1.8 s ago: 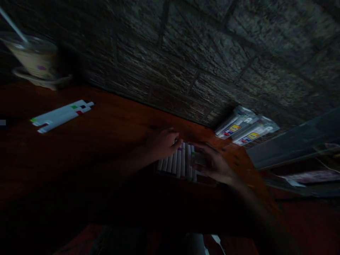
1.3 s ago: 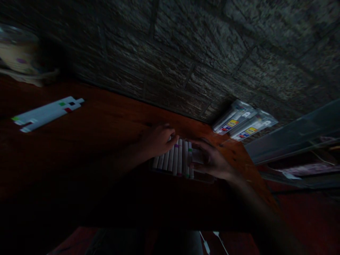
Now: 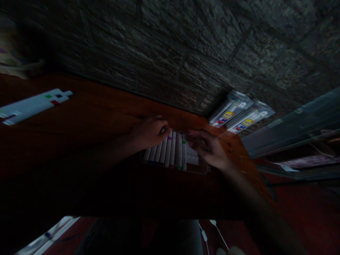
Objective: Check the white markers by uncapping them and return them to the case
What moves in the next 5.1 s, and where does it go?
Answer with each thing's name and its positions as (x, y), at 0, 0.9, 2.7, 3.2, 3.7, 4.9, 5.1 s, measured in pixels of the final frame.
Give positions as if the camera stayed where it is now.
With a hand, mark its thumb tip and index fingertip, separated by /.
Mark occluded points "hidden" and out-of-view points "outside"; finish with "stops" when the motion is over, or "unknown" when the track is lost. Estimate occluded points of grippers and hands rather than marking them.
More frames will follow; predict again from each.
white marker with red band: (38, 110) (38, 110) (38, 110) hidden hidden (198, 128) (200, 128)
left hand: (171, 128)/(167, 132) (165, 119)/(162, 128) (135, 106)/(138, 105) unknown
right hand: (190, 144)/(188, 132) (198, 138)/(194, 130) unknown

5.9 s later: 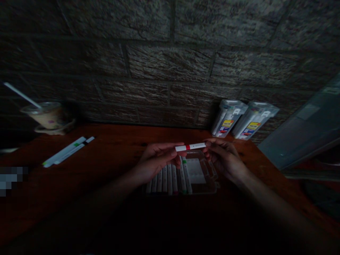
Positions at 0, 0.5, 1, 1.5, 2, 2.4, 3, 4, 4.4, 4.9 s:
white marker with red band: (193, 147) (193, 150) (194, 147) (192, 147) (193, 147) (191, 149) (190, 152) (192, 162) (190, 162) (186, 154)
left hand: (179, 152)/(184, 143) (177, 149)/(183, 149) (178, 150)/(182, 145) (176, 146)/(179, 147) (179, 152)/(181, 144) (177, 148)/(179, 150) (181, 153)/(180, 152) (189, 166)/(191, 164) (187, 163)/(187, 162) (179, 148)/(179, 151)
right hand: (206, 143)/(205, 143) (206, 145)/(204, 143) (207, 145)/(205, 144) (207, 145)/(205, 144) (208, 144)/(206, 144) (205, 147)/(204, 147) (200, 153)/(200, 152) (189, 166)/(190, 167) (190, 166)/(190, 165) (196, 157)/(195, 155)

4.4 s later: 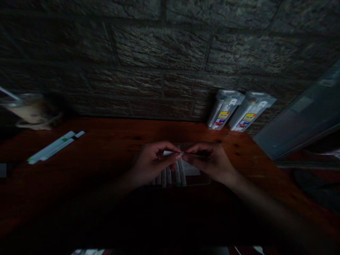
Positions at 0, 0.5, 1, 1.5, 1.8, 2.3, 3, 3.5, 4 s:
white marker with red band: (183, 154) (179, 146) (176, 141) (176, 142) (179, 140) (187, 138) (186, 143) (186, 154) (188, 156)
left hand: (181, 156)/(181, 154) (172, 141)/(173, 143) (168, 137)/(169, 139) (168, 137)/(169, 139) (169, 138)/(172, 138) (168, 139)/(176, 134) (173, 143)/(176, 140) (179, 155)/(178, 153) (180, 161)/(185, 157)
right hand: (184, 159)/(184, 157) (191, 149)/(190, 147) (197, 145)/(190, 140) (194, 147)/(190, 139) (198, 138)/(194, 138) (202, 133)/(201, 136) (195, 141)/(195, 142) (185, 157)/(185, 155) (184, 161)/(187, 156)

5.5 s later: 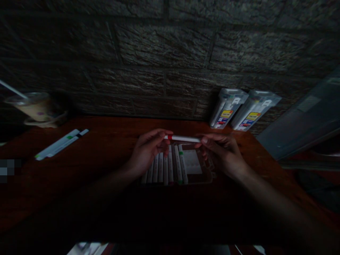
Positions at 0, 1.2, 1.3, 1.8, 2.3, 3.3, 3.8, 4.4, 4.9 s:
white marker with red band: (180, 138) (192, 137) (190, 137) (190, 144) (192, 154) (183, 145) (179, 141) (179, 139) (181, 137)
left hand: (167, 133)/(172, 134) (176, 141)/(184, 133) (176, 140)/(183, 134) (179, 145)/(182, 141) (184, 156)/(187, 154) (176, 141)/(177, 143) (171, 136)/(173, 138) (170, 135)/(172, 137) (168, 132)/(173, 133)
right hand: (201, 139)/(197, 138) (208, 130)/(208, 136) (207, 131)/(208, 136) (195, 145)/(195, 143) (187, 159)/(187, 157) (192, 150)/(193, 146) (199, 147)/(194, 141) (198, 142)/(194, 138) (198, 138)/(195, 139)

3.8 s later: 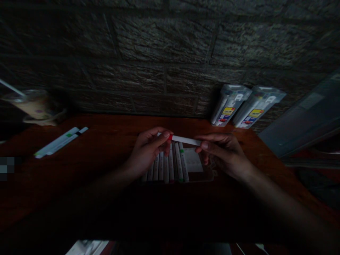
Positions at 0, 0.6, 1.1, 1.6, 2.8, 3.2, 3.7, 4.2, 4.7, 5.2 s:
white marker with red band: (180, 139) (180, 137) (182, 135) (187, 135) (187, 145) (190, 152) (190, 149) (185, 140) (181, 138) (187, 135)
left hand: (171, 133)/(174, 136) (171, 132)/(172, 135) (168, 130)/(174, 130) (168, 133)/(179, 129) (180, 146)/(181, 144) (184, 155)/(186, 154) (183, 151)/(185, 148) (176, 139)/(177, 138) (172, 136)/(175, 136) (170, 133)/(179, 132)
right hand: (201, 145)/(196, 138) (200, 140)/(195, 135) (200, 135)/(197, 137) (202, 134)/(200, 134) (191, 148)/(191, 147) (187, 158)/(188, 155) (189, 153)/(188, 150) (195, 144)/(194, 141) (202, 137)/(198, 139) (208, 130)/(207, 135)

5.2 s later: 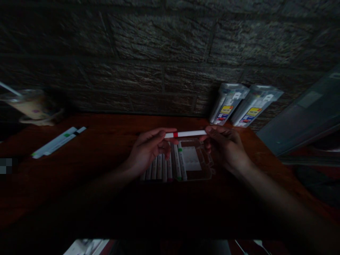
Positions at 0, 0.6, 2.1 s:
white marker with red band: (184, 134) (190, 133) (190, 150)
left hand: (168, 132)/(177, 131) (173, 138)/(183, 129) (181, 151)/(183, 148)
right hand: (205, 128)/(205, 134) (204, 127)/(206, 134) (187, 154)/(188, 151)

